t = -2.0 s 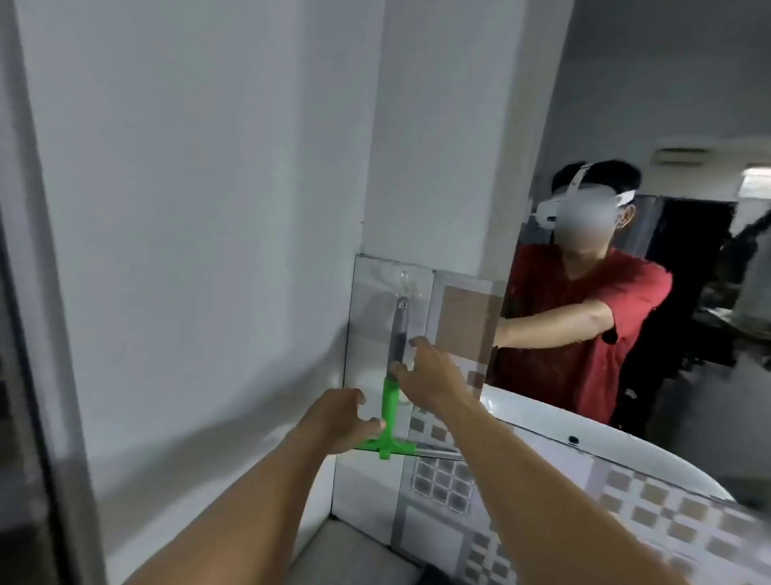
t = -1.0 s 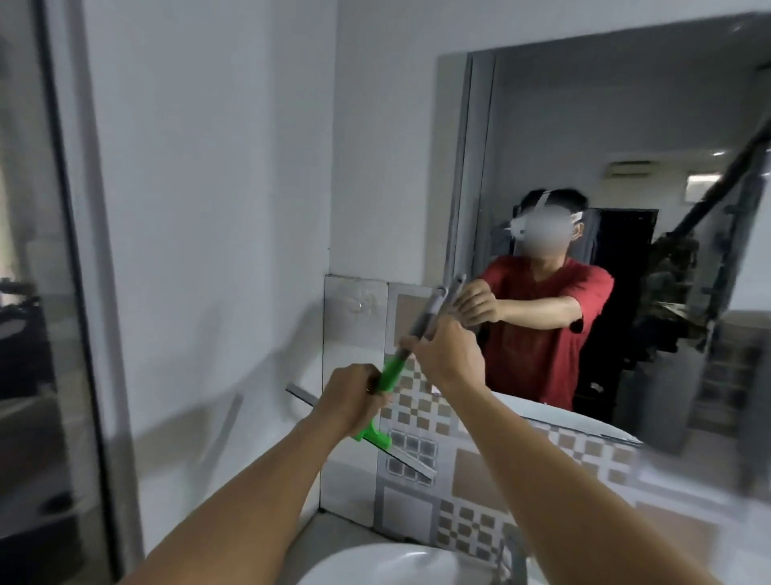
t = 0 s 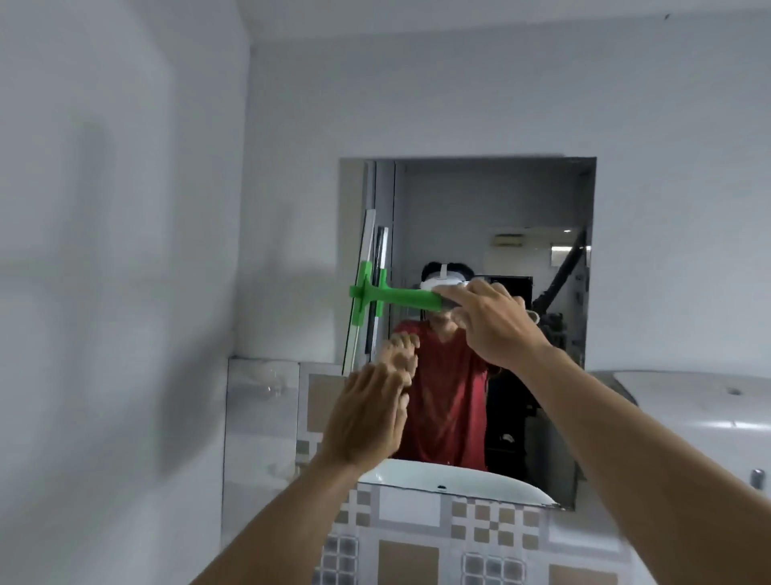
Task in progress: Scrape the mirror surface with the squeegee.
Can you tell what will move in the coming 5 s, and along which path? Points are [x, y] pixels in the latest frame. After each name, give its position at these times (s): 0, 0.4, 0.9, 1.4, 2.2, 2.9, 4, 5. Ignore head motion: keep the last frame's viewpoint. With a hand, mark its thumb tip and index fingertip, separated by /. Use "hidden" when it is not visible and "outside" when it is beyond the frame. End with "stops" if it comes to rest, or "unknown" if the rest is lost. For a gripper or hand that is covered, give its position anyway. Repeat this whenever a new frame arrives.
green squeegee with gray grip: [395, 297] [402, 247] [389, 239] [425, 237] [502, 222] [540, 265] [427, 303] [507, 316]
left hand: [402, 396]/[403, 382] [403, 388]/[403, 332] [391, 383]/[404, 335] [388, 381]/[402, 333] [396, 376]/[399, 327] [394, 379]/[399, 332] [381, 423]/[384, 375] [370, 430]/[385, 380]
right hand: [459, 308]/[436, 282] [466, 259]/[432, 232] [453, 244]/[417, 218] [496, 248]/[458, 216] [560, 267]/[536, 222] [549, 318]/[555, 280] [429, 362]/[440, 308] [562, 378]/[532, 315]

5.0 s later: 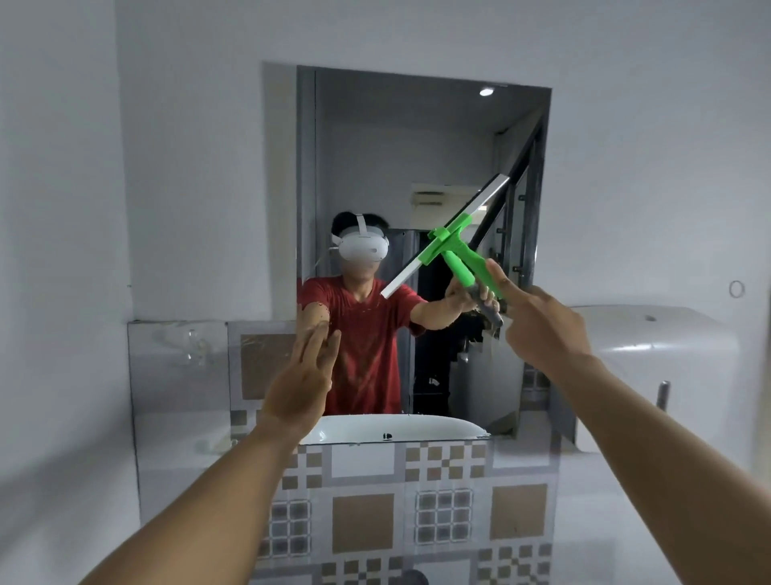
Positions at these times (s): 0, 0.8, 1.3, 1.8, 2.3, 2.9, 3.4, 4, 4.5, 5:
green squeegee with gray grip: [467, 257] [438, 330] [398, 311] [399, 313] [470, 308] [465, 381] [368, 393] [400, 418] [474, 399] [483, 415]
left hand: [320, 389]/[334, 335] [326, 404]/[333, 352] [318, 415]/[327, 367] [319, 409]/[327, 369] [342, 297]/[340, 262] [348, 284]/[356, 237] [346, 297]/[350, 250] [348, 297]/[350, 248] [364, 341]/[368, 294] [373, 364]/[377, 313]
right hand: [521, 317]/[494, 254] [408, 376]/[453, 335] [383, 373]/[411, 319] [460, 353]/[422, 307] [529, 361]/[498, 304] [450, 453]/[479, 391] [355, 476]/[383, 407] [454, 438]/[412, 399] [527, 444]/[495, 393] [505, 496]/[504, 422]

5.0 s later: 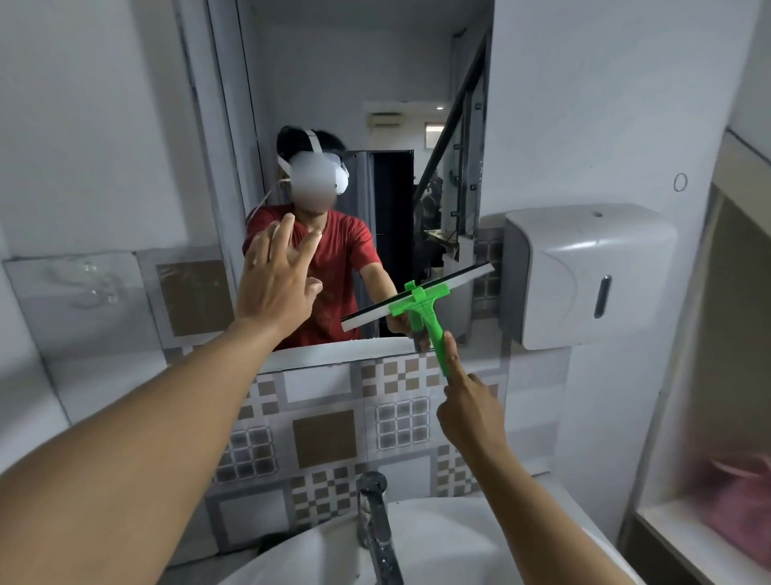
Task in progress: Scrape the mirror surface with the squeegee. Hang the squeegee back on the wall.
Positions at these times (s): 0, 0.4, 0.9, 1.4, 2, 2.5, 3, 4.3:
green squeegee with gray grip: [432, 326] [431, 364] [429, 385] [440, 418] [451, 438] [436, 417] [329, 472] [122, 418]
left hand: [315, 285]/[312, 229] [331, 301]/[327, 249] [334, 303]/[328, 249] [329, 305]/[328, 252] [410, 425]/[431, 415] [439, 438]/[443, 413] [349, 482]/[335, 445] [114, 362]/[97, 340]
right hand: [456, 398]/[453, 330] [452, 442]/[455, 372] [445, 468]/[448, 393] [467, 487]/[458, 423] [540, 447]/[521, 435] [521, 395]/[503, 379] [408, 346]/[425, 278] [111, 323]/[93, 286]

